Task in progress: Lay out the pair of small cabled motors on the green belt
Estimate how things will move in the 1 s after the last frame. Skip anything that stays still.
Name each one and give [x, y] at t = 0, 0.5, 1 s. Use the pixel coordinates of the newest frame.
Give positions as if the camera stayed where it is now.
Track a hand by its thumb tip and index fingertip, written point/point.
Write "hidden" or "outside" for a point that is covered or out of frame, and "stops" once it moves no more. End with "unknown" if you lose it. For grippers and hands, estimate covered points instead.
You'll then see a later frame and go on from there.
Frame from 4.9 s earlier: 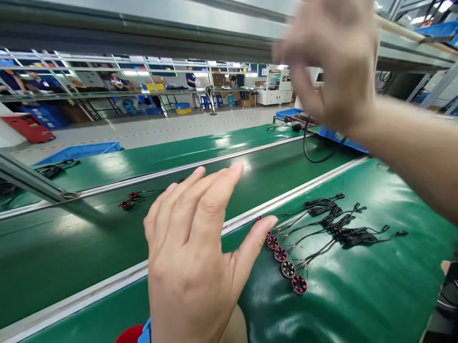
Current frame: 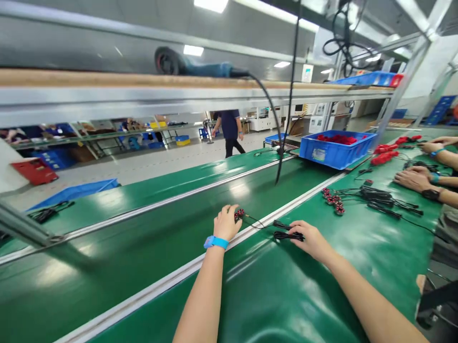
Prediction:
small red motor with black cable: [241, 212] [251, 208] [233, 282]
small red motor with black cable: [237, 217] [248, 212] [227, 299]
left hand: [238, 220]/[237, 206] [246, 214]/[245, 209] [227, 297]/[219, 273]
right hand: [293, 239]/[289, 236] [302, 239]/[297, 235] [307, 266]/[305, 258]

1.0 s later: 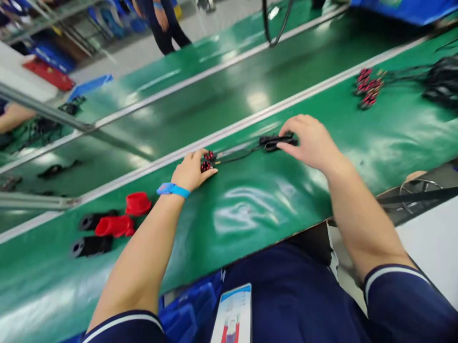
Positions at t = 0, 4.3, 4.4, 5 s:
small red motor with black cable: [211, 156] [197, 157] [197, 157] [226, 168]
small red motor with black cable: [206, 166] [196, 166] [196, 166] [225, 179]
left hand: [214, 169]/[206, 153] [201, 211]/[202, 204] [204, 181]/[198, 172] [231, 185]/[224, 180]

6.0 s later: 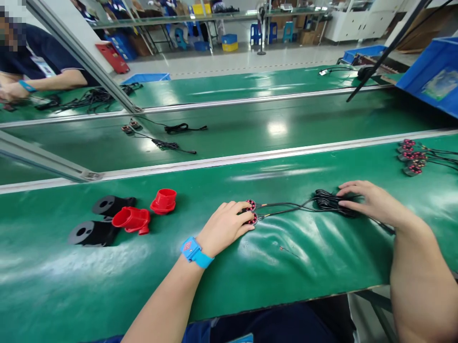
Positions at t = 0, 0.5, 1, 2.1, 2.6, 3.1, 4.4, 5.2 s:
small red motor with black cable: [253, 218] [250, 220] [263, 219] [261, 223] [261, 224] [263, 223] [257, 218] [262, 216]
left hand: [253, 226]/[252, 221] [249, 227]/[250, 223] [261, 227]/[262, 222] [258, 212]/[259, 209] [260, 232]/[260, 219] [262, 232]/[261, 224] [260, 226]/[255, 219] [261, 223]/[260, 218]
right hand: [341, 202]/[338, 194] [351, 225]/[353, 219] [370, 208]/[365, 209] [269, 197]/[264, 203] [274, 221]/[271, 216] [275, 226]/[273, 228] [290, 211]/[284, 197] [348, 208]/[348, 199]

